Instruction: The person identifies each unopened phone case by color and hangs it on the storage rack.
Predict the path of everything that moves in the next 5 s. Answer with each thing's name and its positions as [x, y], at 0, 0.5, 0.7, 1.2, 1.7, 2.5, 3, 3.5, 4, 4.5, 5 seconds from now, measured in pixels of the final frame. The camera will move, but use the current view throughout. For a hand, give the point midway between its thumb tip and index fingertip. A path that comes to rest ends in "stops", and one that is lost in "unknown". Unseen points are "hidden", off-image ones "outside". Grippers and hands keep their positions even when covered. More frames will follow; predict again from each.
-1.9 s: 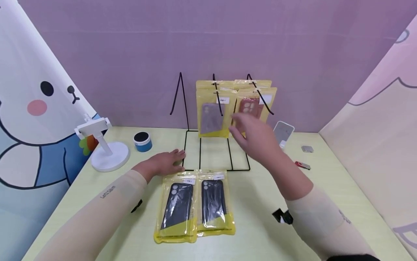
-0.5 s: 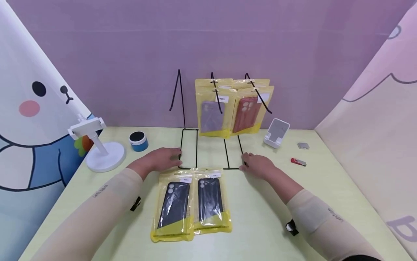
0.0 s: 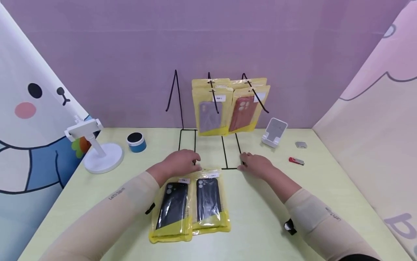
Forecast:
black phone case in yellow pouch: [209, 201] [209, 201] [209, 200] [214, 191] [194, 151] [171, 135] [171, 133] [172, 126] [174, 114] [174, 106] [176, 107]
left hand: [199, 166] [198, 172] [201, 171] [210, 159] [181, 135] [157, 111] [161, 108] [161, 99] [161, 89] [164, 81] [163, 77]

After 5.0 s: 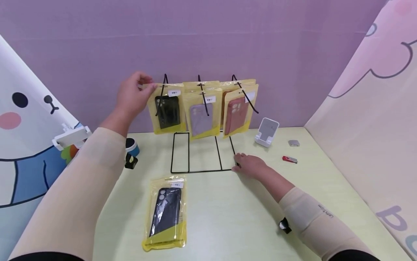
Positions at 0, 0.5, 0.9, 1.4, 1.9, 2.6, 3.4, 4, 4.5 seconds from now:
black phone case in yellow pouch: [166, 212] [166, 212] [166, 212] [166, 212] [165, 212] [170, 203] [169, 159] [162, 144] [164, 138]
left hand: [152, 81] [143, 96] [163, 167] [158, 183] [156, 186] [163, 169] [152, 147] [141, 120] [146, 114]

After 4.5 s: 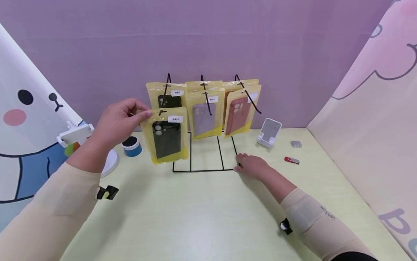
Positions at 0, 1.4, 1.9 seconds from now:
black phone case in yellow pouch: [167, 137] [169, 119] [168, 119]
left hand: [149, 113] [149, 94] [137, 110]

